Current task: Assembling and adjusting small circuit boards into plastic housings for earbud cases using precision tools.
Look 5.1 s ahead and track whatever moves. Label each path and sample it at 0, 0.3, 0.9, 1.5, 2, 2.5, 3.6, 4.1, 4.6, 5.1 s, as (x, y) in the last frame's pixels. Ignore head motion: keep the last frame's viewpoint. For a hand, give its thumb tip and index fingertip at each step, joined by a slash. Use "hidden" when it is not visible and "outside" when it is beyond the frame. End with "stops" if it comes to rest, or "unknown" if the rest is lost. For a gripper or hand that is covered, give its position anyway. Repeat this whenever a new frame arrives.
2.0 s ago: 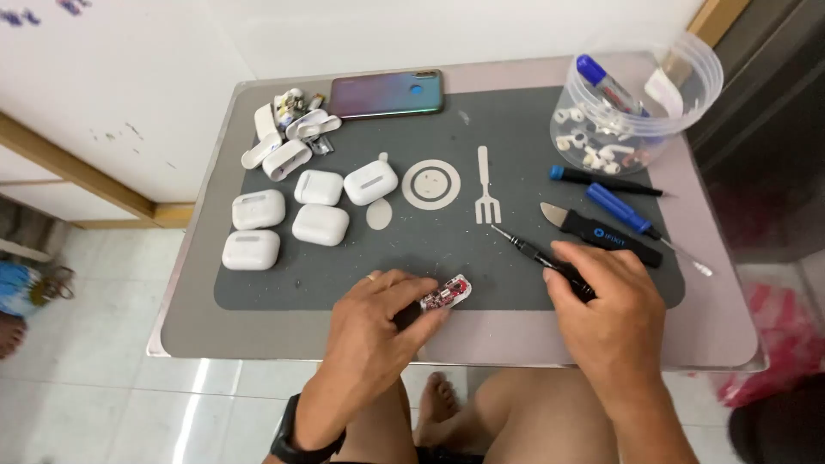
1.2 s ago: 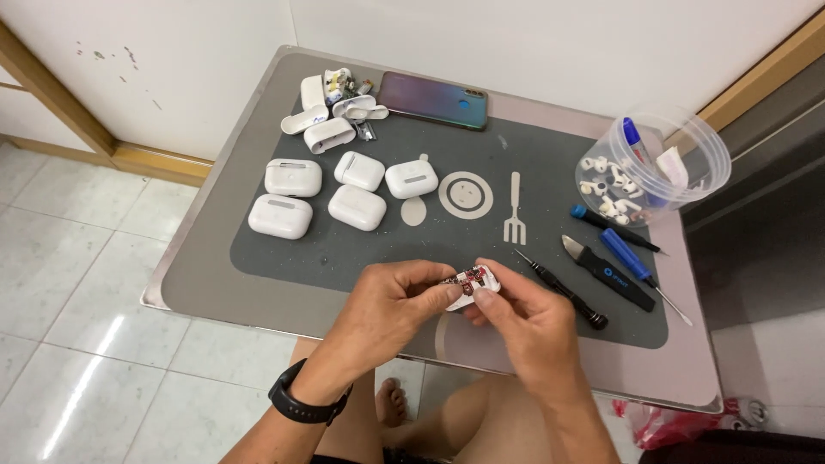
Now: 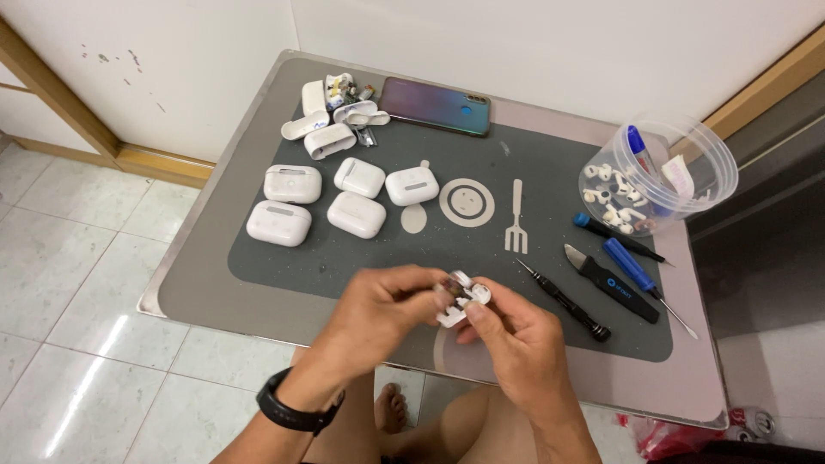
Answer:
red circuit board with white ends: (451, 286) (447, 276) (418, 272) (426, 269) (433, 287) (423, 294) (415, 295) (414, 297) (414, 295) (434, 279)
white pronged plastic housing: (465, 307) (467, 304) (493, 296) (496, 298) (498, 297) (500, 299) (495, 304) (495, 299) (498, 299) (513, 293)
small grey electronic component: hidden (466, 295) (493, 295) (495, 298) (497, 297) (498, 299) (494, 304) (495, 299) (497, 299) (513, 291)
left hand: (449, 295)/(461, 292) (445, 288)/(455, 272) (406, 256)/(433, 275) (412, 273)/(430, 252) (427, 298)/(430, 285) (420, 298)/(417, 291) (406, 297)/(411, 294) (410, 296)/(408, 294) (409, 297)/(409, 290) (417, 296)/(425, 276)
right hand: (472, 306)/(462, 281) (474, 308)/(472, 275) (493, 313)/(499, 283) (498, 316)/(504, 286) (499, 313)/(505, 285) (499, 314)/(506, 284) (498, 315)/(499, 291) (498, 312)/(503, 286) (499, 313)/(505, 285) (516, 308)/(523, 282)

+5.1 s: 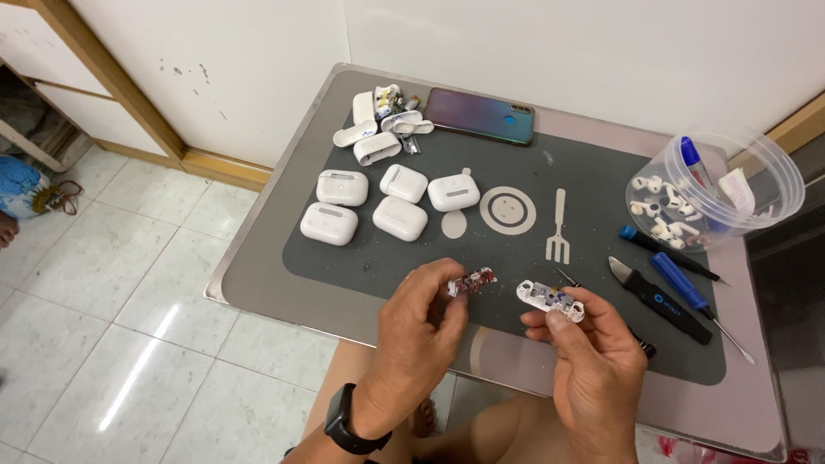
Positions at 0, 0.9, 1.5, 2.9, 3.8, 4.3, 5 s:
white pronged plastic housing: (550, 300) (548, 303) (541, 306) (531, 314) (533, 316) (525, 310) (532, 318)
small grey electronic component: (550, 298) (549, 303) (541, 306) (503, 314) (491, 312) (482, 314) hidden
left hand: (455, 297)/(464, 277) (453, 298)/(466, 275) (449, 294)/(443, 259) (517, 326)/(516, 316) (507, 329)/(507, 301) (492, 320)/(501, 307) (537, 328)/(532, 323)
right hand: (554, 315)/(561, 290) (549, 319)/(560, 294) (540, 320)/(549, 297) (529, 329)/(532, 302) (541, 330)/(529, 322) (563, 326)/(534, 305) (549, 318)/(521, 292)

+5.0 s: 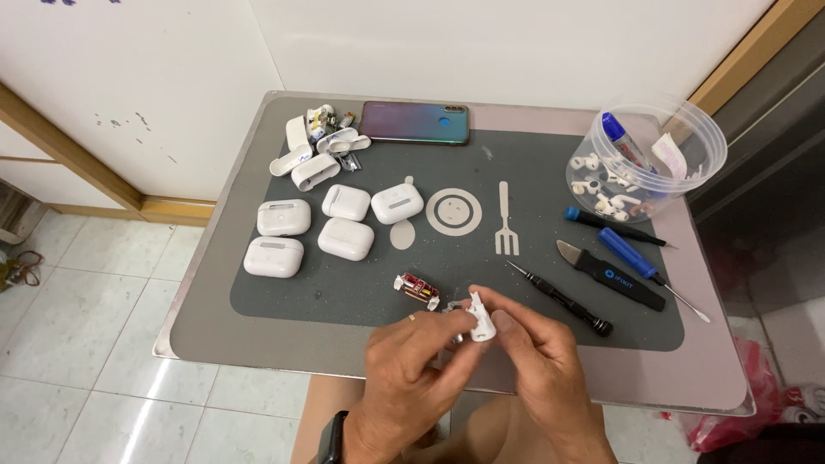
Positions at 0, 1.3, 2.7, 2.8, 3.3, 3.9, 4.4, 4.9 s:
white pronged plastic housing: (480, 320) (509, 301) (539, 321) (543, 321) (525, 321) (530, 333) (537, 327) (525, 342)
small grey electronic component: hidden (468, 311) (460, 316) (462, 317) (469, 327) (476, 325) (473, 326) (473, 336)
left hand: (481, 330)/(474, 327) (505, 333)/(492, 302) (470, 341)/(465, 291) (472, 341)/(468, 291) (475, 337)/(488, 305) (471, 336)/(473, 310) (471, 339)/(473, 319) (455, 339)/(464, 349)
right hand: (498, 316)/(472, 293) (533, 301)/(499, 293) (533, 328)/(524, 322) (528, 339)/(526, 335) (486, 322)/(477, 326) (486, 337)/(484, 315) (501, 326)/(490, 306) (476, 352)/(480, 337)

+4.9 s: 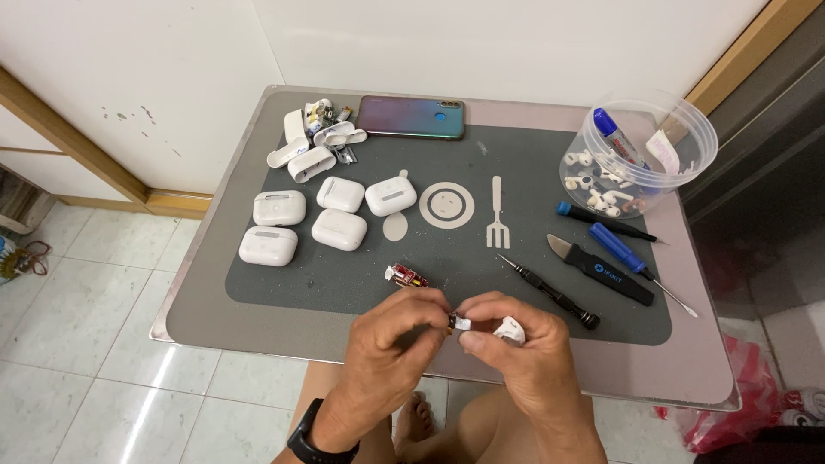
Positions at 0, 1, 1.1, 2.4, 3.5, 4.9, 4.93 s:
white pronged plastic housing: (509, 330) (516, 327) (516, 327) (521, 322) (508, 279) (475, 269) (475, 269)
small grey electronic component: (458, 322) (455, 320) (455, 320) (460, 318) (467, 325) (474, 332) (474, 332)
black precision screwdriver with blue cap: (606, 223) (606, 223) (606, 223) (606, 223) (606, 223) (723, 332) (691, 339)
left hand: (439, 324)/(446, 333) (443, 326)/(442, 294) (443, 327)/(444, 296) (454, 328)/(455, 304) (451, 333)/(463, 331) (466, 335)/(468, 327) (466, 336)/(468, 327)
right hand: (462, 340)/(466, 324) (472, 328)/(468, 310) (472, 328)/(470, 312) (480, 320)/(481, 326) (485, 272)/(500, 241) (615, 328)/(597, 328) (592, 331)/(578, 330)

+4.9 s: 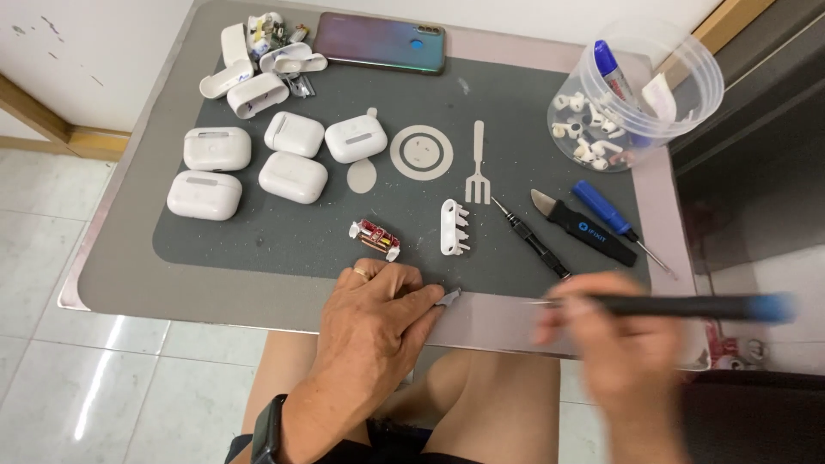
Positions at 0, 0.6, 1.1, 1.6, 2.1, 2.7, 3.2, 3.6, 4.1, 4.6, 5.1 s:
small grey electronic component: (447, 298) (448, 297) (445, 296) (447, 295) (447, 294) (449, 293) (450, 294) (451, 294) (445, 309) (424, 301) (420, 299)
black precision screwdriver with blue cap: (677, 307) (532, 376) (508, 377) (498, 374) (499, 373) (498, 376) (498, 376) (499, 377) (519, 353) (517, 343) (507, 332)
left hand: (439, 302)/(441, 292) (440, 303)/(440, 294) (439, 303)/(437, 295) (441, 301)/(440, 289) (440, 298)/(437, 291) (440, 300)/(440, 291) (440, 299)/(440, 292) (442, 299)/(439, 291) (431, 314)/(434, 301) (411, 310)/(412, 296) (415, 308)/(407, 299)
right hand: (575, 298)/(560, 297) (476, 319)/(476, 321) (469, 323)/(468, 328) (460, 322)/(462, 325) (463, 319)/(465, 324) (462, 320)/(466, 322) (466, 316)/(465, 324) (464, 315)/(466, 323) (460, 318)/(470, 304) (443, 309)/(462, 289) (439, 296)/(450, 275)

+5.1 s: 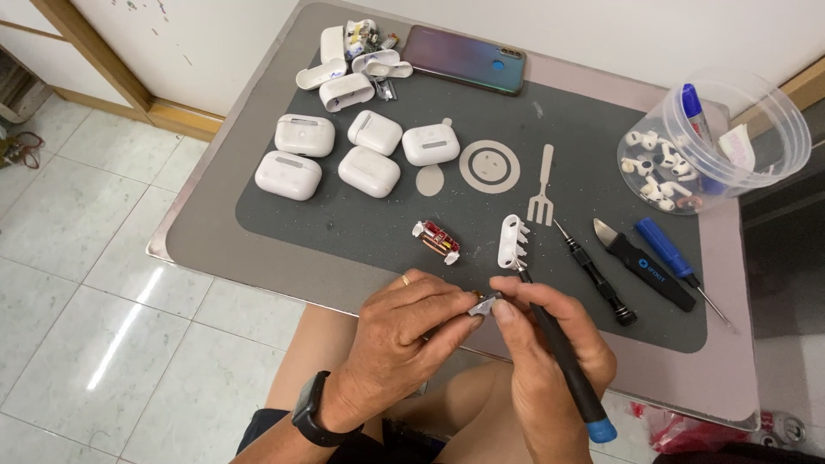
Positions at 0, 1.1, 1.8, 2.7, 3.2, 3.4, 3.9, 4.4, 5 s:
small grey electronic component: (483, 304) (502, 311) (504, 309) stops
black precision screwdriver with blue cap: (562, 353) (555, 391) (548, 386) (553, 388) stops
left hand: (479, 312)/(473, 302) (497, 315)/(494, 304) (497, 311)/(496, 305) stops
right hand: (500, 305)/(515, 287) (512, 349)/(527, 346) (517, 333)/(522, 348) (525, 331)/(526, 352) (522, 333)/(527, 352) (523, 333)/(529, 351) (530, 330)/(531, 352) (523, 336)/(528, 355) (522, 336)/(528, 356)

